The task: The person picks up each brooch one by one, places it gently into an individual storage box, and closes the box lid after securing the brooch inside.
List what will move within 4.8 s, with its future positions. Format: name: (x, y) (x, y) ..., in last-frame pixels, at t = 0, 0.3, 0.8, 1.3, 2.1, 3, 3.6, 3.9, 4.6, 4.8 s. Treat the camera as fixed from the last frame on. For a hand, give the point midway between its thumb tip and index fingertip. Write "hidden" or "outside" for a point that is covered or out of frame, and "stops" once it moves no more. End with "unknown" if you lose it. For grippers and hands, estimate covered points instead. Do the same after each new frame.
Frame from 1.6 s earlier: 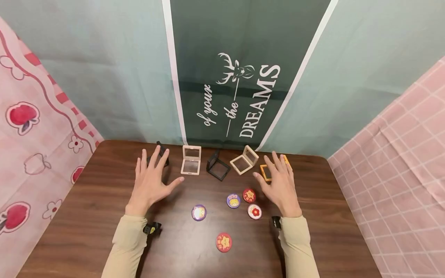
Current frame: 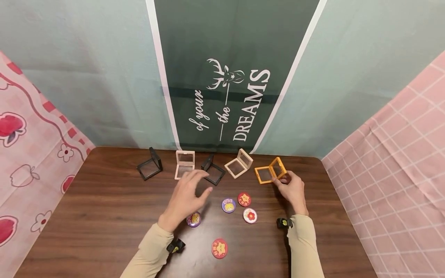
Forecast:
orange hinged display box: (270, 171) (270, 172) (271, 172) (273, 176) (276, 187) (274, 194) stops
white brooch with red flower: (250, 215) (250, 215) (250, 215) (251, 216) (250, 216) (261, 202) (267, 196) (269, 197) (271, 199) (271, 200)
left hand: (214, 184) (235, 196) (254, 214) (256, 217) (255, 216) (265, 201) (270, 195) (272, 196) stops
right hand: (283, 177) (281, 179) (282, 179) (284, 182) (288, 190) (284, 196) stops

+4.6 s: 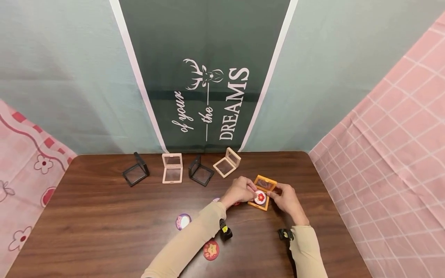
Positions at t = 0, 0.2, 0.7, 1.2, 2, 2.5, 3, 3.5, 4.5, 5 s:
left hand: (260, 196) (259, 196) (259, 197) (267, 202) (266, 200) (259, 200) stops
right hand: (274, 193) (274, 193) (274, 193) (274, 194) (274, 193) (274, 189) (277, 184) (275, 187) (272, 200) (271, 204)

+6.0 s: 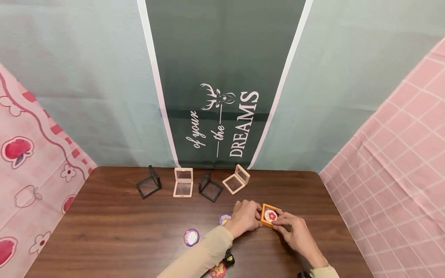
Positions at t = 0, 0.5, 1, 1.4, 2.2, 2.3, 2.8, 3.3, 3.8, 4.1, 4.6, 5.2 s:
beige hinged display box: (236, 180) (236, 180) (236, 180) (236, 180) (236, 180) (236, 180) (236, 180) (235, 178) (238, 180) (241, 183) (246, 186) (250, 194)
red brooch with yellow star: hidden hidden hidden hidden (240, 216) (240, 216) (240, 216) (240, 216) (240, 216) (240, 216) (241, 215) (232, 209)
left hand: (267, 220) (268, 220) (267, 220) (265, 221) (247, 217) (244, 219) (235, 220) (233, 220) (237, 220) (240, 220) (244, 217) (234, 207)
right hand: (278, 229) (278, 229) (278, 229) (278, 228) (269, 205) (266, 200) (254, 187) (250, 185) (253, 185) (256, 187) (261, 189) (264, 195)

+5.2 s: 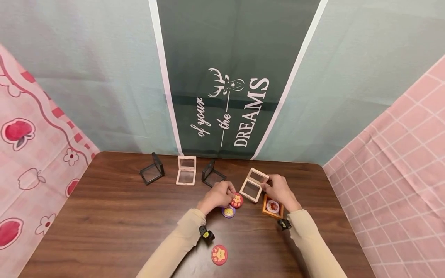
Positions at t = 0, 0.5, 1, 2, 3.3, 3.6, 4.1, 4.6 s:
beige hinged display box: (254, 185) (254, 190) (254, 201) (255, 223) stops
red brooch with yellow star: (236, 200) (232, 196) (231, 201) (229, 214) (247, 223) (248, 227) stops
left hand: (237, 198) (234, 194) (233, 198) (231, 210) (249, 221) (251, 225) stops
right hand: (268, 187) (268, 191) (269, 201) (271, 225) (269, 229) stops

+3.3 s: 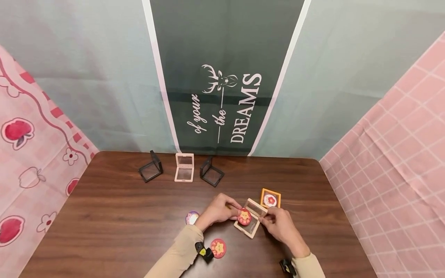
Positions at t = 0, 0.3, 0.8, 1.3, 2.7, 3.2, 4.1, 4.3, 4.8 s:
left hand: (246, 215) (248, 219) (247, 220) (248, 220) (247, 226) stops
right hand: (266, 222) (266, 223) (266, 223) (267, 222) (261, 210) (255, 217) (254, 224) stops

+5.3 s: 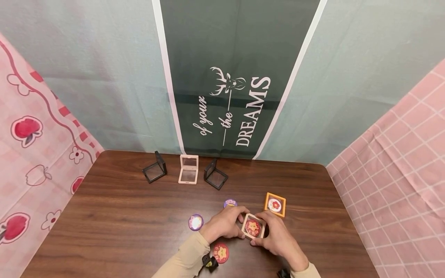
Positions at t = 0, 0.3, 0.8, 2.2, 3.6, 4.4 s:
black hinged display box: (216, 175) (216, 175) (216, 175) (214, 174) (223, 178) (229, 185)
left hand: (252, 229) (252, 229) (244, 218) (233, 209) (234, 210) (226, 203)
right hand: (257, 233) (257, 234) (257, 233) (217, 168) (236, 175) (242, 184)

